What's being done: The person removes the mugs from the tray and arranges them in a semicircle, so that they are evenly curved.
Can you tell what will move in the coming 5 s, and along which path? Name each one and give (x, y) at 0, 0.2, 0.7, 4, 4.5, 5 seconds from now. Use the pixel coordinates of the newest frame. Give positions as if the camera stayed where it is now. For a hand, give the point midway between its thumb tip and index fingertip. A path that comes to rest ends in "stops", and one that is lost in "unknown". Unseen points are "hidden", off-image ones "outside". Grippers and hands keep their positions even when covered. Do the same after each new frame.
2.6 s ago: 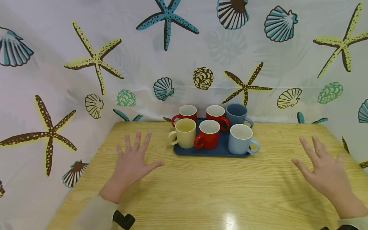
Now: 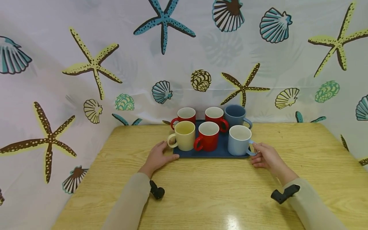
light blue mug: (239, 141) (239, 140) (243, 141) (260, 211) stops
right hand: (237, 144) (236, 144) (240, 147) (267, 208) (264, 193) (256, 178)

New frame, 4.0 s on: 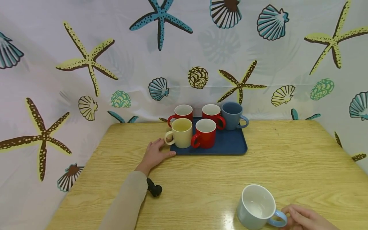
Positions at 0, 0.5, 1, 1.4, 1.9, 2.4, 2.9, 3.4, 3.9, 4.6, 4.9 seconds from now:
right hand: (263, 204) (260, 189) (252, 175) (247, 161) (240, 150) (236, 138) (233, 128) (233, 121) (231, 118) (227, 120) (228, 121)

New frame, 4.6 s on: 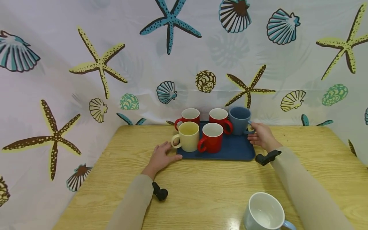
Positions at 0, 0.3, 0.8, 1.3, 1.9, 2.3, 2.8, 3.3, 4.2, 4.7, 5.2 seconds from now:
slate blue mug: (240, 121) (240, 122) (244, 125) (248, 126) (249, 133) (250, 138) (252, 144) (251, 152) (252, 168) (249, 175) (248, 179)
right hand: (235, 124) (235, 125) (240, 128) (244, 131) (247, 137) (249, 142) (252, 148) (253, 155) (256, 171) (254, 178) (254, 181)

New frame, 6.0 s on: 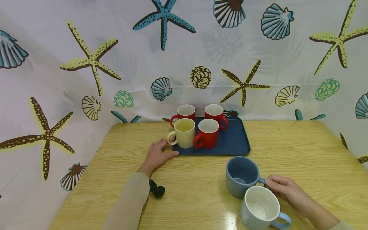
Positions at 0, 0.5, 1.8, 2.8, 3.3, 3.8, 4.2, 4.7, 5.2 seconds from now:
right hand: (248, 178) (249, 177) (249, 161) (240, 148) (236, 144) (232, 138) (228, 133) (223, 127) (217, 122)

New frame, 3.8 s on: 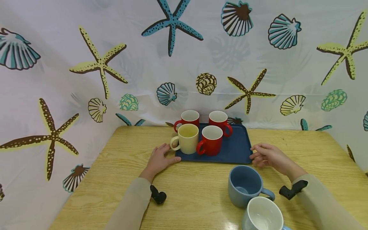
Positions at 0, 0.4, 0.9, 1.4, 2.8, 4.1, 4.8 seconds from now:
red mug with white interior: (218, 122) (218, 122) (218, 122) (218, 122) (218, 122) (228, 129) (235, 133)
right hand: (236, 145) (232, 139) (227, 133) (221, 128) (214, 127) (225, 130) (231, 133)

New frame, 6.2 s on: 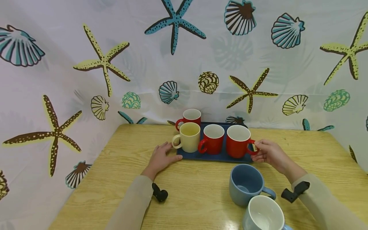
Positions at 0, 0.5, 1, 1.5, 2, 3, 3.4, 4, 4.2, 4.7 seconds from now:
red mug with white interior: (238, 141) (233, 147) (227, 152) (222, 159) (221, 166) stops
right hand: (237, 142) (235, 147) (231, 151) (227, 155) (226, 159) (227, 161) (232, 157) (238, 152) (241, 148) (239, 145)

